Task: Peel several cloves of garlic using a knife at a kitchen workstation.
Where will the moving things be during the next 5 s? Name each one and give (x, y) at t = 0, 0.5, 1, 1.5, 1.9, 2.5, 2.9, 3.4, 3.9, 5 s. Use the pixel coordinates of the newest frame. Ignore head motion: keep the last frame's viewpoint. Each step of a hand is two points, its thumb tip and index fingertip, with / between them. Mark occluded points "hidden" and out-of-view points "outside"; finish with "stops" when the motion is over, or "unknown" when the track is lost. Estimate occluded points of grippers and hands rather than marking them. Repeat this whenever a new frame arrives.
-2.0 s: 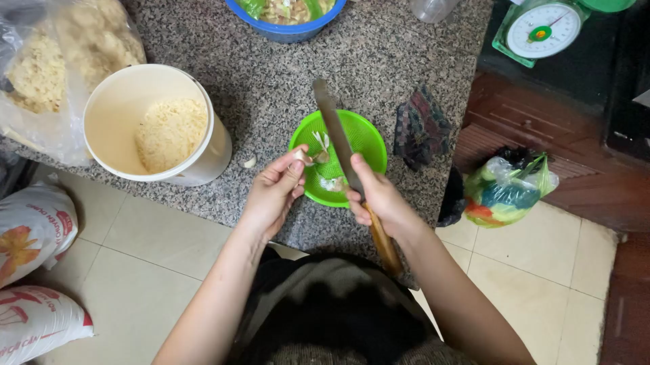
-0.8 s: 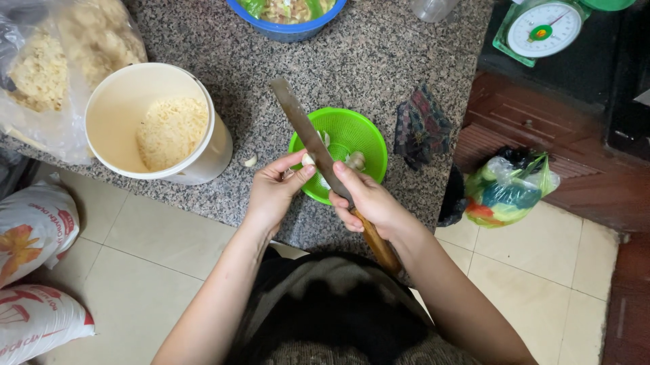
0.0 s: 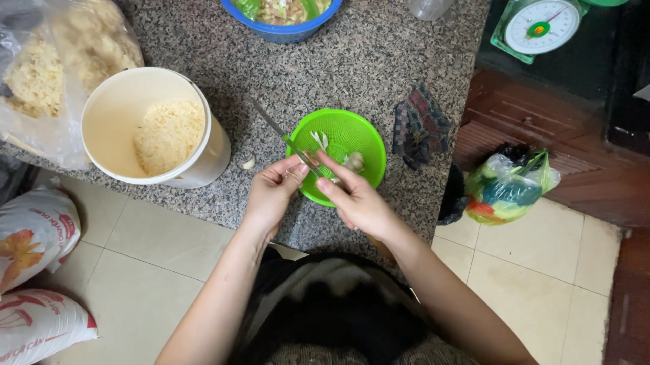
long knife with wooden handle: (321, 178) (324, 177) (329, 177) (339, 175) (334, 175) (340, 171) (351, 171) (326, 177) (351, 176) (332, 176)
garlic clove: hidden hidden hidden hidden hidden (299, 188) (292, 184) (283, 179) (290, 188) hidden
left hand: (305, 168)/(309, 158) (305, 169)/(309, 157) (311, 167)/(311, 162) (300, 164)/(302, 154) (306, 164)/(311, 158) (303, 166)/(310, 159) (305, 169)/(306, 157) (310, 172)/(303, 157) (292, 162)/(294, 148) (307, 167)/(313, 161)
right hand: (325, 181)/(321, 155) (324, 177)/(315, 158) (331, 168)/(320, 179) (347, 160)/(345, 196) (337, 160)/(338, 187) (344, 158)/(346, 178) (352, 150)/(343, 171) (332, 169)/(318, 168) (354, 152)/(348, 183) (336, 161)/(328, 181)

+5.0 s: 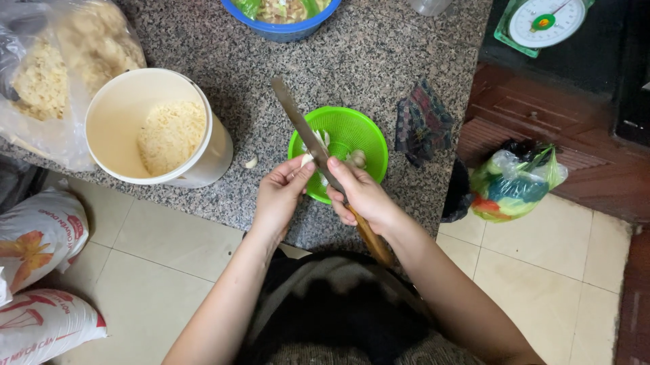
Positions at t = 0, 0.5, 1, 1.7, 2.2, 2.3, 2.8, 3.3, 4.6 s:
long knife with wooden handle: (331, 174) (332, 173) (332, 176) (332, 178) (348, 179) (352, 180) (358, 181) (355, 179) (337, 177)
small garlic clove: (307, 160) (308, 162) (309, 165) (310, 165) (304, 167) (296, 168) (255, 173) stops
garlic clove: hidden hidden hidden hidden hidden (291, 197) (292, 187) (294, 178) (313, 162)
left hand: (307, 166)/(313, 160) (307, 169)/(312, 163) (308, 170)/(313, 163) (308, 170)/(311, 162) (295, 168)/(310, 169) (287, 170)/(302, 173) (253, 174)/(251, 171) (282, 174)/(294, 158) (314, 171)/(317, 157)
right hand: (335, 160)/(327, 180) (336, 163)/(327, 172) (334, 167)/(317, 172) (335, 165)/(330, 186) (345, 155)/(343, 176) (351, 156)/(347, 174) (355, 161)/(349, 169) (356, 160)/(352, 181) (342, 167)/(329, 176)

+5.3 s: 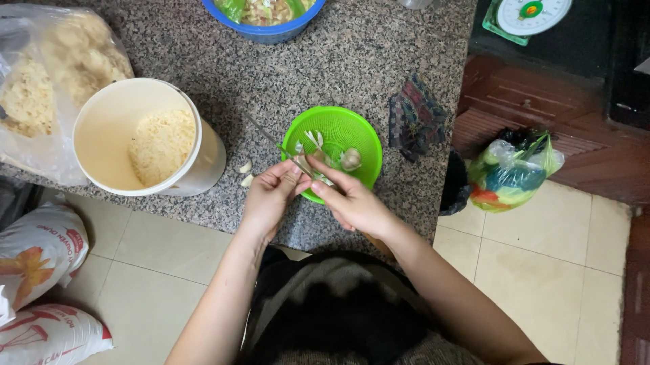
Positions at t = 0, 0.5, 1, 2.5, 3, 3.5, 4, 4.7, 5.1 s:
long knife with wooden handle: (317, 181) (324, 176) (333, 174) (333, 176) (338, 173) (321, 179) (343, 163) (327, 175) (348, 182)
garlic clove: (302, 164) (304, 163) (303, 166) (296, 161) (299, 165) (298, 162) (301, 168) (301, 164) (255, 172)
left hand: (295, 170)/(304, 162) (299, 170)/(305, 158) (304, 172)/(306, 157) (292, 167)/(293, 154) (294, 168)/(300, 158) (292, 167)/(299, 157) (295, 172)/(305, 160) (301, 173)/(298, 158) (256, 177)/(252, 165)
right hand: (318, 185)/(311, 159) (326, 171)/(312, 165) (332, 163)/(320, 171) (336, 164)/(332, 181) (336, 158)/(327, 170) (325, 181)/(313, 159) (343, 156)/(330, 160) (330, 169)/(318, 170) (343, 159)/(343, 186)

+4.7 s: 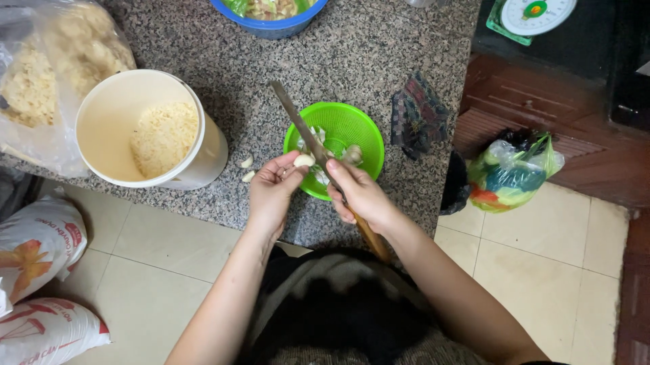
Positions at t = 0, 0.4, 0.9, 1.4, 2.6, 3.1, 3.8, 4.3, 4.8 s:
long knife with wooden handle: (329, 171) (350, 179) (352, 179) (373, 175) (353, 168) (348, 168) (343, 162) stops
garlic clove: (304, 160) (257, 168) (256, 177) (263, 177) stops
large garlic clove: (318, 152) (318, 152) (318, 152) (323, 153) (329, 147) (333, 150) (329, 149) (329, 151) (332, 157)
left hand: (302, 170)/(299, 155) (257, 173)/(253, 160) (257, 176)/(253, 171) (309, 154)/(309, 149) (335, 157)/(329, 142) (318, 146)/(317, 145) (325, 151)/(316, 145) (333, 154)/(318, 148) (328, 154)/(318, 153)
right hand: (332, 165)/(320, 167) (345, 156)/(345, 183) (348, 158)/(340, 174) (370, 153)/(360, 170) (361, 160)/(343, 164) (347, 171)/(339, 144) (348, 167)/(336, 153) (351, 164)/(337, 163) (350, 166)/(337, 163)

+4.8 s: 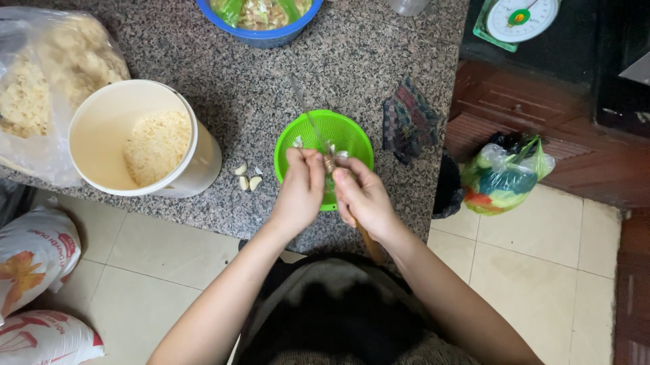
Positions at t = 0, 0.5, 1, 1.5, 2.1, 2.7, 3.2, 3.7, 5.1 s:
long knife with wooden handle: (334, 168) (343, 168) (345, 175) (342, 176) (325, 181) (348, 175) (325, 180) (341, 177) (319, 181)
large garlic clove: (323, 161) (311, 163) (300, 169) (307, 161) (302, 168) (304, 163) (304, 167) stops
left hand: (320, 159)/(310, 158) (300, 144)/(321, 152) (295, 163)/(306, 165) (300, 168)/(309, 158) (311, 177)/(307, 154) (302, 171)/(304, 154) stops
right hand: (341, 169)/(329, 168) (355, 151)/(336, 176) (347, 149)/(341, 175) (345, 158)/(335, 178) (328, 178)/(314, 162) (347, 157)/(341, 176) (330, 176)/(312, 168) (346, 162)/(344, 192) (325, 181)/(313, 157)

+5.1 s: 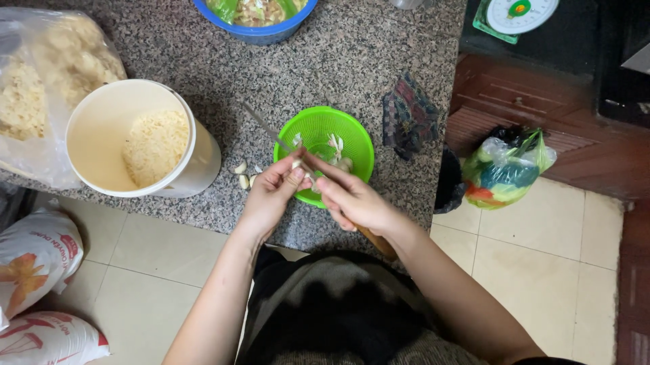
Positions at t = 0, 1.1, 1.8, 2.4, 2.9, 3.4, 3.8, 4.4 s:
long knife with wooden handle: (317, 179) (336, 171) (331, 168) (353, 176) (329, 172) (323, 177) (329, 176) (336, 174)
left hand: (300, 171)/(303, 153) (293, 166)/(296, 149) (296, 167)/(302, 154) (289, 168)/(295, 153) (283, 164)/(289, 158) (284, 165)/(285, 159) (284, 165)/(287, 152) (292, 171)/(288, 156)
right hand: (323, 179)/(310, 156) (340, 161)/(343, 191) (332, 159)/(326, 175) (351, 148)/(344, 170) (335, 161)/(336, 192) (323, 169)/(309, 169) (330, 162)/(326, 182) (332, 160)/(321, 167)

